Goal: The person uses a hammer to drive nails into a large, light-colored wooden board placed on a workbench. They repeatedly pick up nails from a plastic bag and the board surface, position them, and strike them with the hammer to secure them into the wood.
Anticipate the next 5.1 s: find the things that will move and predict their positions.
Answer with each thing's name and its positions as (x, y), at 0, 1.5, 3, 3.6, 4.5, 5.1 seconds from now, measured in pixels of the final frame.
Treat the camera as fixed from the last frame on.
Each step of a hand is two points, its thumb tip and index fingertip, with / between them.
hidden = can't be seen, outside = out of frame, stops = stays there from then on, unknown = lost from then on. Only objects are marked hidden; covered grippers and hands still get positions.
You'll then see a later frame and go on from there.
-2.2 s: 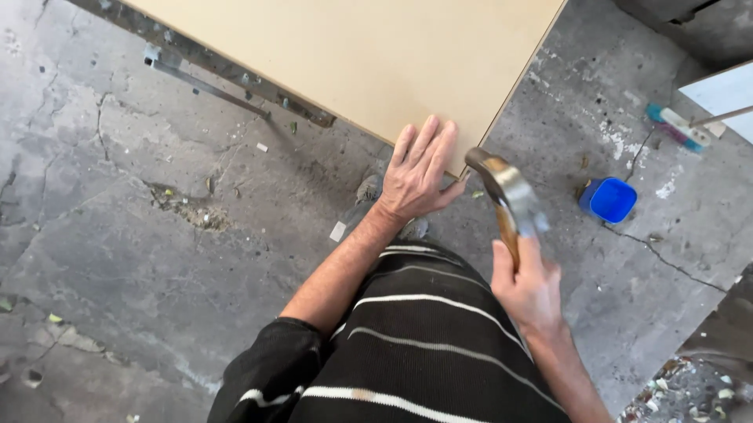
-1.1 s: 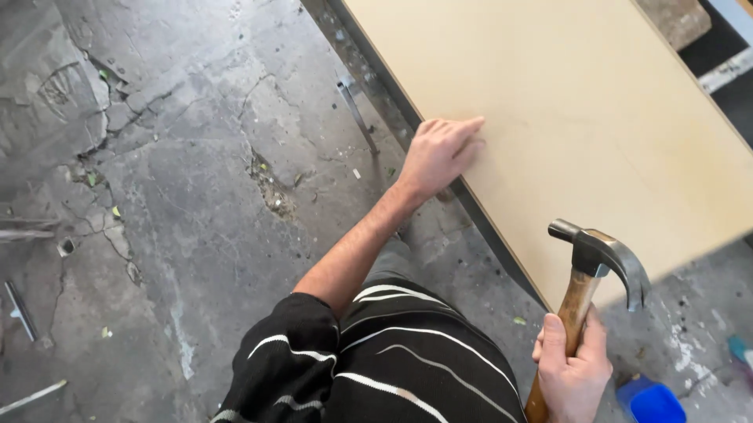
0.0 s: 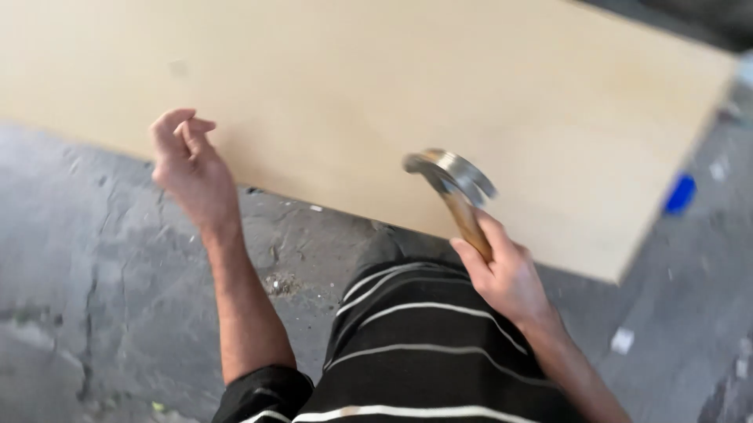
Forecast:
claw hammer with wooden handle: (461, 211) (643, 237) (627, 186) (620, 187) (646, 187) (595, 176)
left hand: (199, 135)/(197, 120) (551, 135)/(573, 98) (555, 136)/(575, 83) (553, 137)/(572, 85) (555, 166)/(541, 103) (558, 163)/(543, 100)
right hand: (465, 245)/(480, 212) (627, 262)/(648, 236) (605, 215)/(640, 169) (600, 215)/(631, 171) (616, 221)/(658, 182) (584, 213)/(609, 176)

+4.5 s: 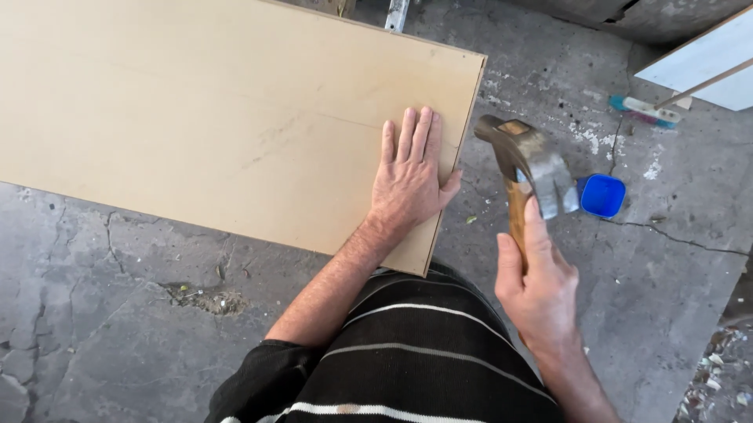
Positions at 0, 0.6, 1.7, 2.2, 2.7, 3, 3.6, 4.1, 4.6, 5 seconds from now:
claw hammer with wooden handle: (520, 200) (486, 188) (490, 206) (468, 259) (282, 340) (146, 393) outside outside outside outside
left hand: (456, 178)/(433, 118) (457, 175)/(432, 116) (456, 186)/(424, 128) (408, 271)/(395, 246) (253, 378)/(247, 366) outside outside outside outside outside
right hand: (500, 234)/(527, 196) (481, 225)/(497, 188) (484, 231)/(501, 186) (464, 292)/(468, 237) (295, 368)/(272, 320) (152, 415)/(126, 375) outside outside outside outside

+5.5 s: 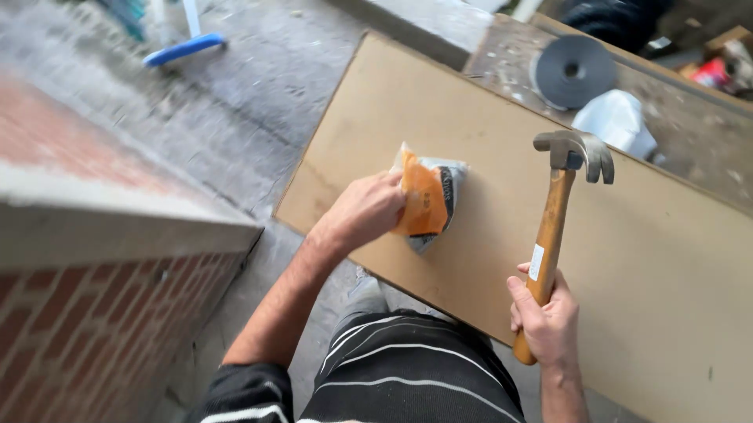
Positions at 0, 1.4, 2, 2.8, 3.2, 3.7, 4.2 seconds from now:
claw hammer with wooden handle: (553, 229) (621, 290) (565, 272) (572, 280) (557, 298) (542, 314) (540, 337)
orange and clear plastic bag of nails: (426, 197) (412, 218) (390, 217) stops
left hand: (396, 208)/(392, 208) (401, 227)/(409, 221) (373, 193)/(376, 190) (382, 145)/(391, 127) (353, 154)/(360, 144) (329, 168)/(330, 159) (331, 182)/(330, 170)
right hand: (513, 281)/(521, 273) (594, 280)/(591, 297) (503, 291)/(517, 287) (503, 294)/(516, 293) (513, 298)/(522, 299) (517, 305)/(525, 306) (501, 326)/(516, 323)

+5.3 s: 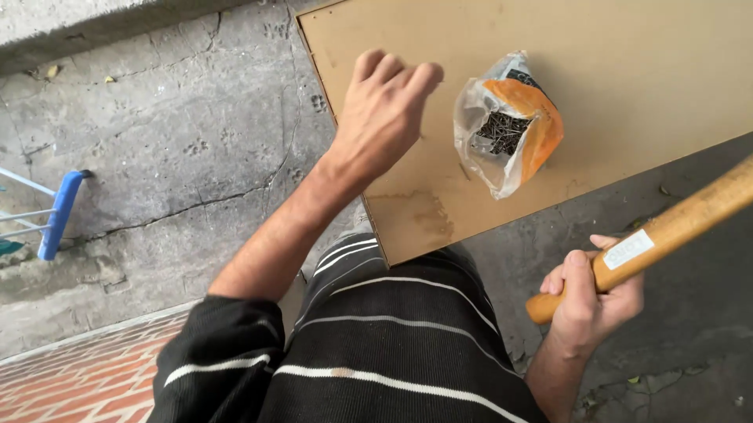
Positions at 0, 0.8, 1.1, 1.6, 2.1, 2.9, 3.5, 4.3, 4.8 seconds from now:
claw hammer with wooden handle: (671, 229) (504, 350) (441, 359) (437, 343) (434, 339) (419, 343) (424, 349) (427, 319) (419, 385)
left hand: (418, 91)/(432, 79) (342, 291)/(340, 283) (349, 305)/(351, 298) (371, 286)/(375, 277) (373, 285)/(377, 277) (372, 288)/(373, 279) (373, 312)/(341, 234) (379, 294)/(341, 223) (379, 297)/(344, 227)
right hand: (577, 253)/(593, 239) (472, 354)/(475, 346) (424, 373)/(430, 364) (425, 365)/(438, 357) (424, 365)/(442, 349) (411, 369)/(434, 349) (414, 371)/(429, 355) (418, 339)/(437, 329) (399, 389)/(414, 374)

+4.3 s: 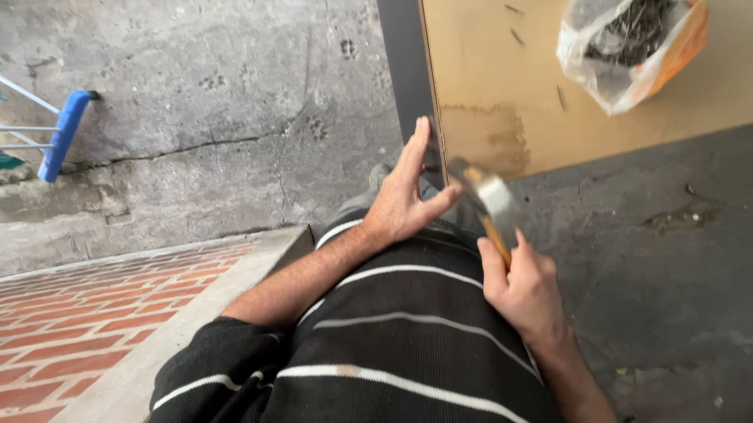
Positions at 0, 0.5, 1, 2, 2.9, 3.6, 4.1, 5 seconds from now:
claw hammer with wooden handle: (494, 226) (530, 250) (499, 237) (533, 216) (599, 207) (530, 197) (526, 201) (470, 170)
left hand: (456, 190)/(418, 116) (457, 194)/(420, 120) (454, 214)/(427, 125) (512, 127)/(530, 100) (542, 137)/(556, 120) (403, 109)/(404, 105) stops
right hand: (486, 245)/(503, 236) (510, 254)/(520, 245) (493, 254)/(508, 245) (523, 237)/(538, 246) (588, 230)/(580, 226) (520, 236)/(526, 218) (512, 241)/(522, 225) (466, 221)/(482, 171)

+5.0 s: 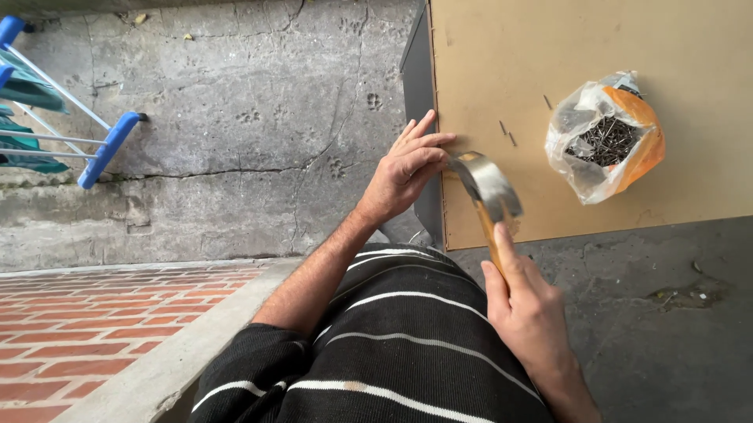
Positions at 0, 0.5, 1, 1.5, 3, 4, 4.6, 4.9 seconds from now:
claw hammer with wooden handle: (491, 223) (492, 220) (547, 245) (540, 267) (491, 236) (546, 224) (543, 233) (552, 233)
small steel nail: (547, 102) (547, 102) (547, 102) (547, 102) hidden (555, 86) hidden hidden
left hand: (441, 165)/(444, 159) (441, 165)/(444, 159) (446, 183)/(431, 127) (448, 189)/(418, 125) (447, 197)/(418, 123) (544, 64)/(562, 58) (557, 95)/(562, 79) (508, 40)/(523, 18)
right hand: (483, 268)/(501, 225) (486, 273)/(504, 232) (519, 292)/(560, 260) (506, 296)/(543, 276) (487, 279)/(504, 238) (537, 270)/(562, 232) (531, 277)/(552, 238) (539, 275)/(565, 239)

